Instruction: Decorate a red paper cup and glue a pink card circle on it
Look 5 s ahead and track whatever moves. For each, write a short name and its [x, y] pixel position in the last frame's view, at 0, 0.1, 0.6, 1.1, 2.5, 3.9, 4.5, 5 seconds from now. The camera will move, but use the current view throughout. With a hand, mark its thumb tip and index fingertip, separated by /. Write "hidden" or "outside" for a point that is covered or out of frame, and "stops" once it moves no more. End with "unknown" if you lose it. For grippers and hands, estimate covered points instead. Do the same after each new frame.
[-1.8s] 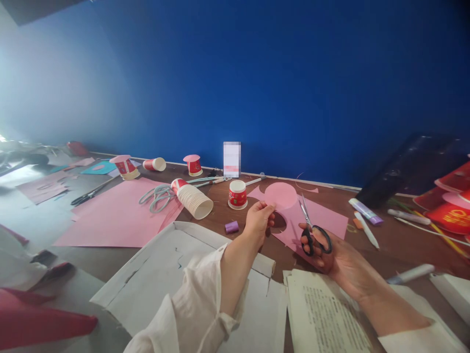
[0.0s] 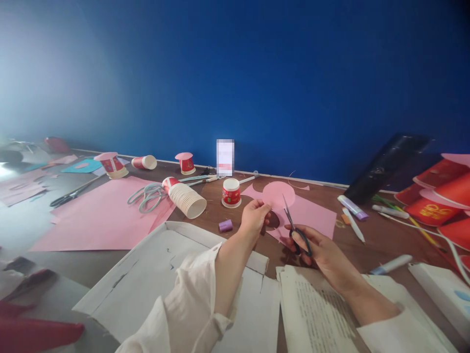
black-handled scissors: [294, 230] [294, 230] [292, 230] [293, 230] [293, 230] [327, 231] [309, 214] [309, 214]
pink card circle: [278, 195] [279, 195] [283, 196] [283, 197] [282, 198] [285, 219] [285, 223] [288, 225]
purple and white glue stick: [352, 207] [352, 207] [352, 207] [352, 207] [352, 207] [352, 207] [354, 208] [355, 193]
left hand: [274, 200]/[267, 207] [274, 201]/[268, 208] [276, 203]/[269, 209] [276, 203]/[270, 209] [275, 203]/[270, 211] [280, 224]/[275, 216] [277, 225]/[277, 219] [273, 220]/[268, 216]
right hand: [290, 230]/[285, 227] [289, 230]/[285, 228] [287, 231]/[283, 227] [288, 230]/[283, 229] [288, 232]/[285, 230] [327, 236]/[325, 234] [358, 204]/[365, 202] [354, 198]/[356, 199]

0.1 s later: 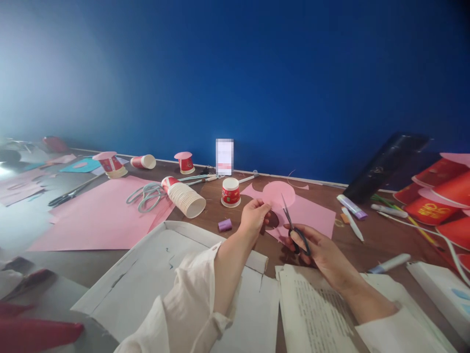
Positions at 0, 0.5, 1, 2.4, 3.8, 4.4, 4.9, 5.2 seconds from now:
black-handled scissors: [293, 229] [291, 230] [292, 229] [292, 230] [326, 230] [308, 213] stops
pink card circle: [278, 194] [282, 195] [282, 196] [281, 197] [284, 219] [285, 223] [287, 224] [289, 225]
purple and white glue stick: [352, 206] [352, 206] [352, 206] [352, 206] [352, 206] [353, 208] [354, 192] [335, 198]
left hand: [274, 200]/[267, 207] [276, 202]/[269, 209] [275, 202]/[269, 208] [275, 202]/[269, 210] [279, 223]/[274, 215] [277, 225]/[276, 218] [272, 219]/[268, 216] [285, 241]/[292, 233]
right hand: [288, 230]/[284, 227] [286, 230]/[282, 227] [287, 229]/[282, 229] [287, 231]/[284, 229] [326, 236]/[324, 234] [357, 204]/[364, 201] [353, 197]/[355, 198] [343, 198]/[339, 199]

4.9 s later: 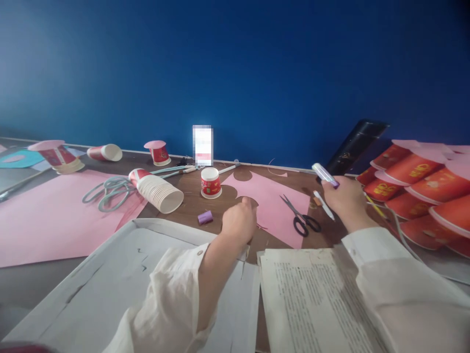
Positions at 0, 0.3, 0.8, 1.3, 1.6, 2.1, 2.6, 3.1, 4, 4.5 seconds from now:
purple and white glue stick: [326, 176] [310, 183] [295, 207] [291, 213] [290, 208] [288, 206] [282, 206] [276, 208] [272, 214] [282, 206]
left hand: [253, 207]/[249, 204] [265, 227]/[272, 219] [266, 223]/[262, 226] [263, 212]/[261, 219] [262, 221]/[262, 223] [268, 210]/[265, 218] [264, 206]/[263, 218] stops
right hand: [325, 181]/[327, 182] [317, 182]/[313, 184] [297, 194]/[297, 198] [293, 197]/[292, 200] [296, 193]/[295, 199] [294, 193]/[295, 198] [282, 203]/[286, 208] [272, 207]/[279, 208] [266, 212]/[274, 214] [278, 203]/[285, 205]

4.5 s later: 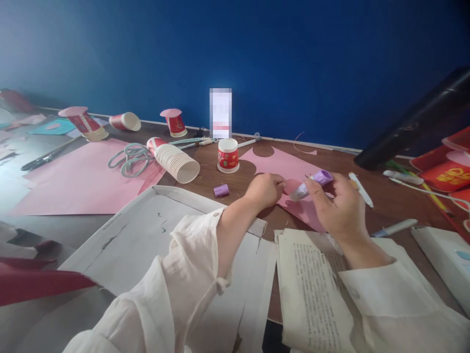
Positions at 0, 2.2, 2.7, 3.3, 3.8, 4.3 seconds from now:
pink card circle: [293, 188] [294, 190] [295, 190] [304, 177] [307, 171] [308, 167]
purple and white glue stick: [311, 184] [379, 188] [372, 191] [384, 195] stops
left hand: [282, 185]/[285, 195] [284, 185]/[284, 196] [285, 186]/[284, 198] [303, 182]/[309, 176] [289, 169]/[285, 176] [301, 185]/[299, 177]
right hand: [307, 181]/[313, 184] [375, 189]/[374, 187] [369, 188]/[377, 186] [313, 174]/[308, 185] [317, 180]/[323, 190] [321, 181]/[325, 185]

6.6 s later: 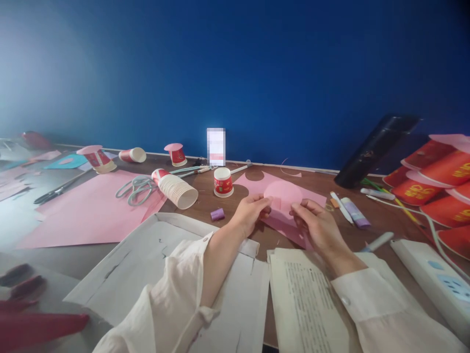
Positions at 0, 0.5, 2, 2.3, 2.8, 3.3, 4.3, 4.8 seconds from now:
pink card circle: [283, 196] [279, 199] [280, 200] [280, 199] [280, 199] [281, 199] [281, 201] [285, 205]
left hand: [274, 196]/[270, 202] [275, 197]/[268, 204] [275, 200]/[265, 208] [276, 201]/[266, 209] [275, 202]/[266, 208] [278, 201]/[267, 210] [283, 209]/[277, 209] [283, 215]/[283, 204]
right hand: [291, 203]/[293, 212] [288, 205]/[290, 213] [288, 206]/[289, 212] [287, 206]/[289, 211] [285, 207]/[288, 211] [283, 208]/[287, 214] [283, 209]/[285, 213] [281, 208]/[281, 205]

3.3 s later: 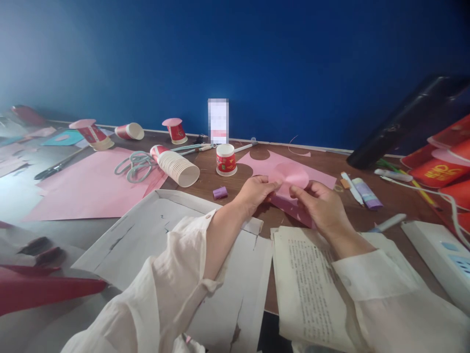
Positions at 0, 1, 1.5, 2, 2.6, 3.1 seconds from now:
pink card circle: [289, 177] [288, 179] [293, 184] [287, 172] [295, 184] [292, 191]
left hand: [285, 179]/[273, 188] [291, 187]/[284, 187] [290, 194]/[290, 182] [282, 181]/[279, 184] [275, 176]/[287, 169] [287, 171]/[282, 183]
right hand: [291, 187]/[293, 194] [290, 187]/[292, 192] [289, 186]/[288, 184] unknown

